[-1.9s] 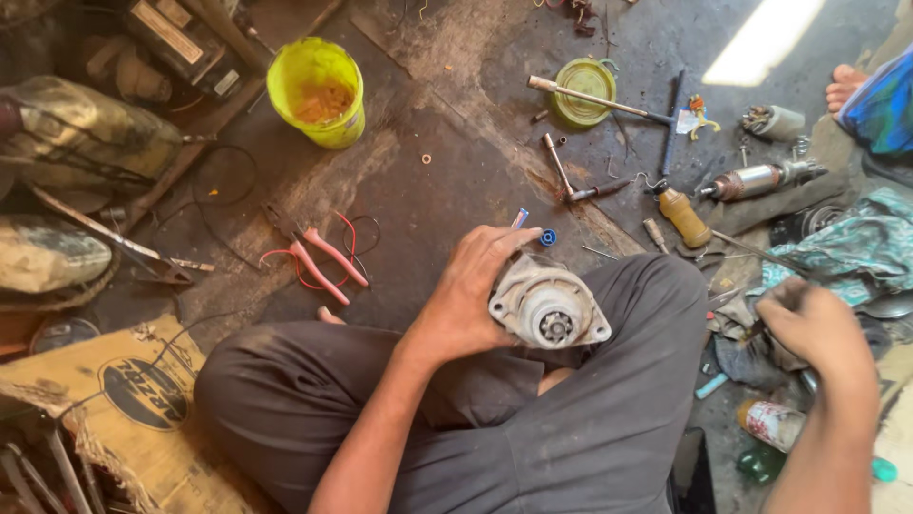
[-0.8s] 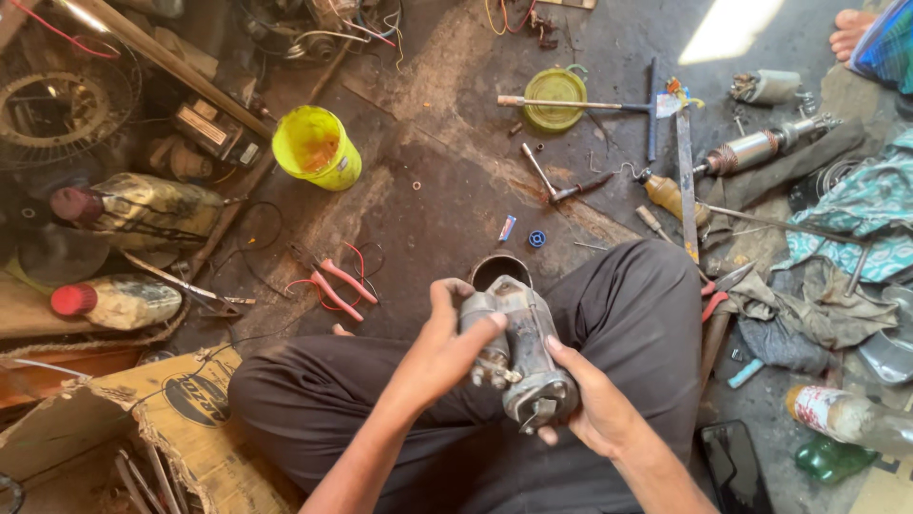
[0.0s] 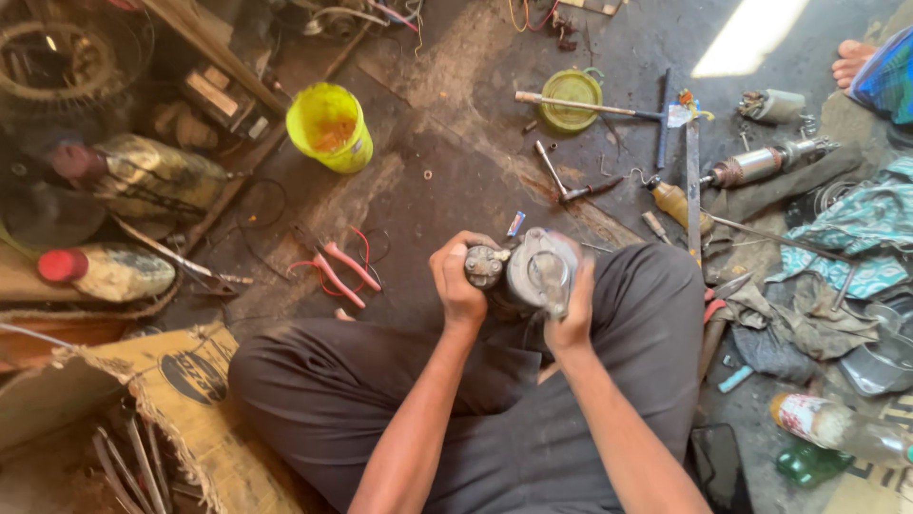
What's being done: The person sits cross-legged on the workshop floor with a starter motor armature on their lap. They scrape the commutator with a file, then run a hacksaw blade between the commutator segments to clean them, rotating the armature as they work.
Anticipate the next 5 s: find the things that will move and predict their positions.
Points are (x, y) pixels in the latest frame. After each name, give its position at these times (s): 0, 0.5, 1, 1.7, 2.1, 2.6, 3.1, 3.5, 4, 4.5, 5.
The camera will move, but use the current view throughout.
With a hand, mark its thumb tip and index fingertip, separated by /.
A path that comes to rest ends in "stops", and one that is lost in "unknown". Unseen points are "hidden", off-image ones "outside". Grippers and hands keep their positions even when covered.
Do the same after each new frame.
starter motor: (525, 271) (519, 272) (517, 275) (438, 146) (428, 84) (410, 91) stops
starter motor armature: (750, 166) (750, 166) (750, 166) (750, 166) (750, 166) (750, 166) (750, 166) (750, 166) (726, 178) (731, 224) (453, 327)
left hand: (460, 245)/(493, 248) (435, 253)/(472, 250) (429, 251)/(466, 247) (435, 106)/(411, 75) (462, 41)/outside (607, 201)/(586, 148) (615, 340)/(687, 317) (513, 332)/(496, 252) (519, 284)/(497, 218) (550, 293)/(561, 286) (467, 331)/(466, 302)
right hand: (590, 261)/(558, 233) (572, 257)/(532, 233) (569, 252)/(527, 228) (457, 100)/(435, 109) (626, 173)/(595, 162) (683, 339)/(709, 319) (608, 415)/(621, 373) (702, 315)/(703, 300) (684, 171)/(677, 156) (707, 242)/(693, 183) (750, 308)/(763, 277)

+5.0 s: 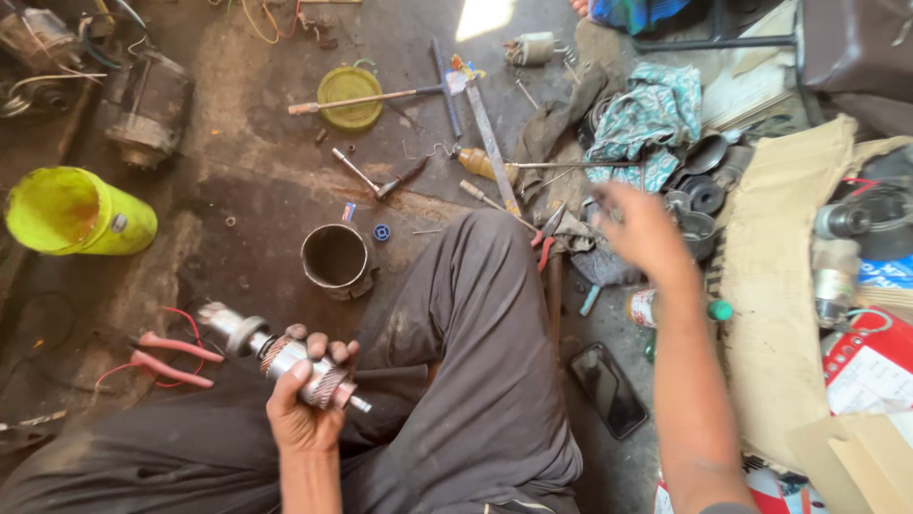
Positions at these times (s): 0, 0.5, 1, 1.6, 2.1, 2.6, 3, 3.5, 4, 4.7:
starter motor armature: (297, 367) (327, 406) (302, 459) (407, 379) (300, 260) (330, 256) (349, 240) (331, 253) (340, 260) (338, 266)
bunch of grey rags: (606, 246) (656, 145) (626, 129) stops
small piece of sandpaper: hidden hidden (489, 256) (527, 246) (513, 305) (233, 353) (262, 321) (289, 304) (324, 307) (328, 310)
left hand: (306, 366)/(300, 332) (374, 392)/(359, 362) (358, 415)/(349, 387) (428, 335)/(416, 321) (233, 230)/(243, 228) (206, 252)/(212, 243) (237, 239)/(243, 227) (213, 249)/(234, 240) (235, 264)/(242, 250) (231, 269)/(238, 252)
right hand: (590, 217)/(589, 182) (712, 121)/(717, 107) (479, 258)/(503, 227) (522, 261)/(534, 219) (491, 293)/(493, 280) (252, 360)/(213, 333) (254, 325)/(244, 306) (284, 322)/(267, 308) (315, 287)/(322, 283) (312, 291)/(326, 291)

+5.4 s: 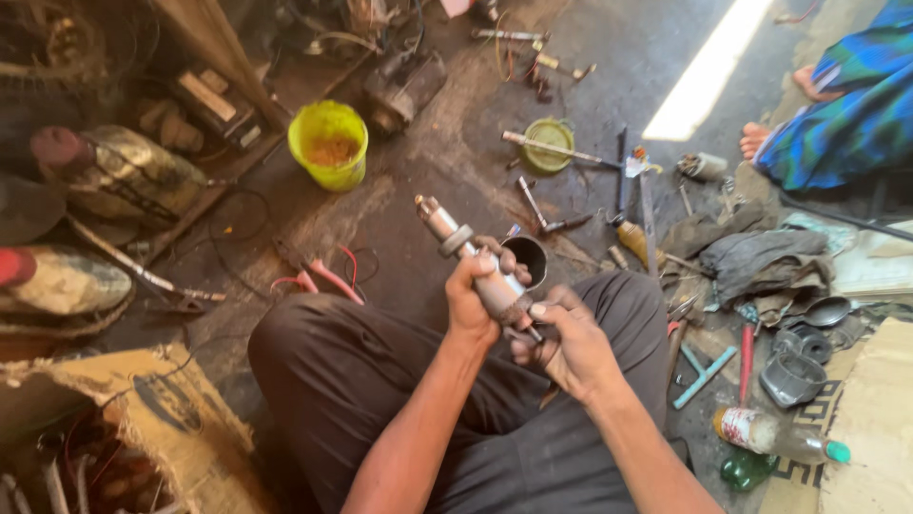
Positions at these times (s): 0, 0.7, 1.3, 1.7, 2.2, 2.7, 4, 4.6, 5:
starter motor armature: (494, 287) (494, 294) (500, 304) (499, 308) (501, 309) (505, 310) stops
small piece of sandpaper: (542, 328) (532, 337) (539, 343) (543, 345) (548, 347) (552, 354) (560, 349) (556, 354) (558, 359)
left hand: (487, 264)/(494, 251) (485, 271)/(493, 258) (488, 282)/(498, 266) (487, 286)/(498, 267) (486, 285)/(498, 268) (490, 285)/(505, 270) (498, 284)/(498, 272) stops
right hand: (535, 309)/(544, 311) (520, 342)/(533, 340) (528, 322)/(540, 327) (538, 323)/(550, 320) (531, 320)/(534, 316) (540, 329)/(559, 336) (543, 329)/(566, 332) (542, 339)/(555, 337) (534, 344)/(559, 351)

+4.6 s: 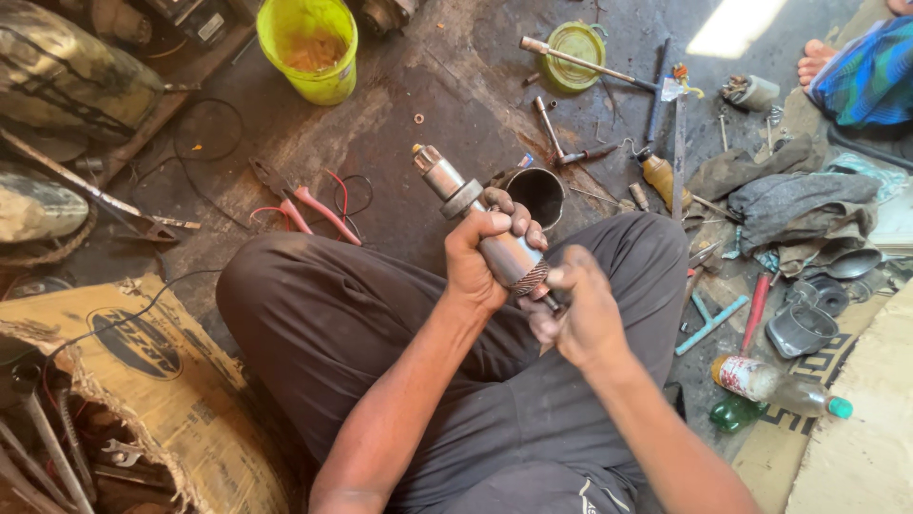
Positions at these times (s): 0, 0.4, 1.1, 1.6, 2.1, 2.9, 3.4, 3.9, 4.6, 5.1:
starter motor armature: (508, 254) (504, 254) (503, 256) (503, 263) (497, 260) (497, 259) (500, 263) (490, 259) (504, 257) (503, 261)
small piece of sandpaper: (559, 297) (561, 302) (559, 296) (549, 316) (550, 310) (543, 313) (535, 308) (545, 309) (557, 302) (555, 309)
left hand: (501, 220)/(504, 209) (494, 220)/(497, 208) (491, 224)/(499, 211) (487, 227)/(497, 214) (481, 227)/(491, 212) (478, 226)/(488, 213) (479, 228)/(492, 215) (471, 228)/(483, 213) (497, 224)/(496, 214) (501, 227)/(501, 215)
right hand: (545, 280)/(559, 279) (536, 285)/(563, 295) (545, 295)/(567, 294) (539, 309)/(552, 306) (532, 297)/(547, 310) (534, 300)/(557, 302) (524, 315)/(542, 319) (523, 291)/(546, 299) (545, 274)/(556, 280) (543, 278)/(559, 280)

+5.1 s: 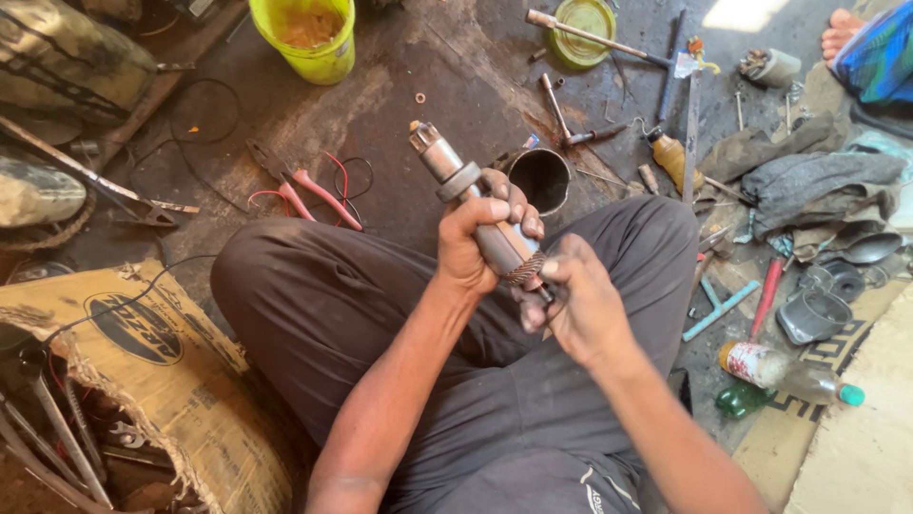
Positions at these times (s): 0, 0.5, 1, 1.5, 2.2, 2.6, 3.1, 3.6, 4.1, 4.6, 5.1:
starter motor armature: (504, 243) (499, 242) (497, 245) (500, 247) (516, 263) (506, 248) (503, 240) (504, 244) (491, 244) (506, 243) (494, 243)
small piece of sandpaper: (556, 291) (557, 290) (544, 300) (542, 303) (565, 313) (564, 306) (561, 288) (537, 300) (535, 298) (561, 293) (536, 300)
left hand: (501, 207)/(502, 195) (495, 207)/(497, 195) (489, 208)/(491, 197) (493, 209)/(500, 186) (516, 236)/(523, 214) (499, 217)/(509, 201) (495, 207)/(503, 195) (499, 211)/(505, 195) (481, 212)/(495, 197) (506, 213)/(504, 196) (491, 217)/(496, 197)
right hand: (545, 260)/(561, 262) (546, 263)/(553, 263) (539, 283)/(558, 283) (530, 292)/(553, 294) (562, 280)/(570, 273) (539, 283)/(562, 288) (538, 262)/(563, 273) (538, 267)/(554, 262) (527, 270)/(539, 268) (536, 271)/(560, 272) (533, 270)/(544, 261)

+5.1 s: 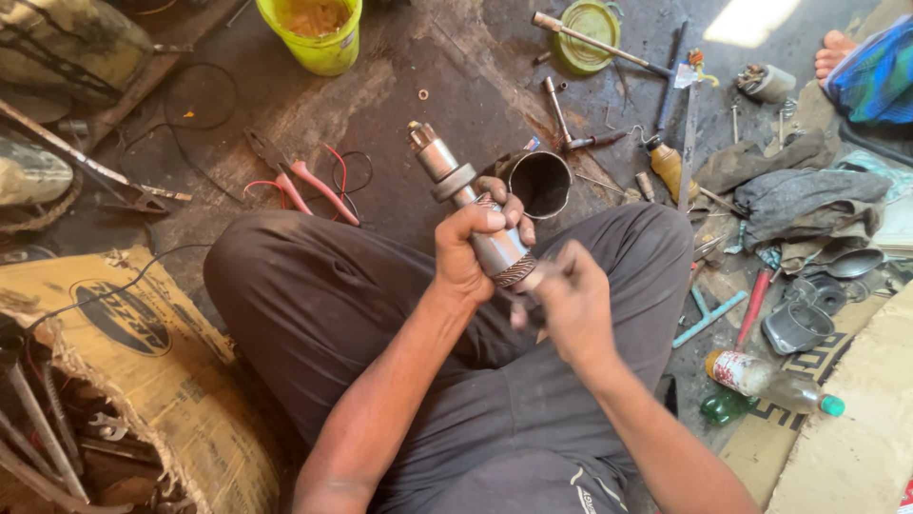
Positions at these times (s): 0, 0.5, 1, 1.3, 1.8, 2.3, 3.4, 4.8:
starter motor armature: (495, 244) (499, 251) (500, 246) (487, 238) (483, 236) (481, 232) (486, 233) (493, 242)
small piece of sandpaper: (535, 303) (552, 299) (552, 294) (536, 297) (542, 290) (540, 281) (540, 280) (546, 292)
left hand: (494, 218)/(499, 198) (492, 223)/(502, 202) (494, 223)/(503, 199) (475, 212)/(485, 193) (472, 208)/(480, 189) (472, 204)/(479, 186) (480, 208)/(488, 188) (486, 218)/(495, 194)
right hand: (534, 272)/(545, 264) (542, 271)/(547, 273) (544, 270)/(549, 272) (518, 293)/(541, 272) (516, 274)/(535, 257) (520, 274)/(524, 259) (518, 264)/(535, 271) (527, 270)/(547, 279)

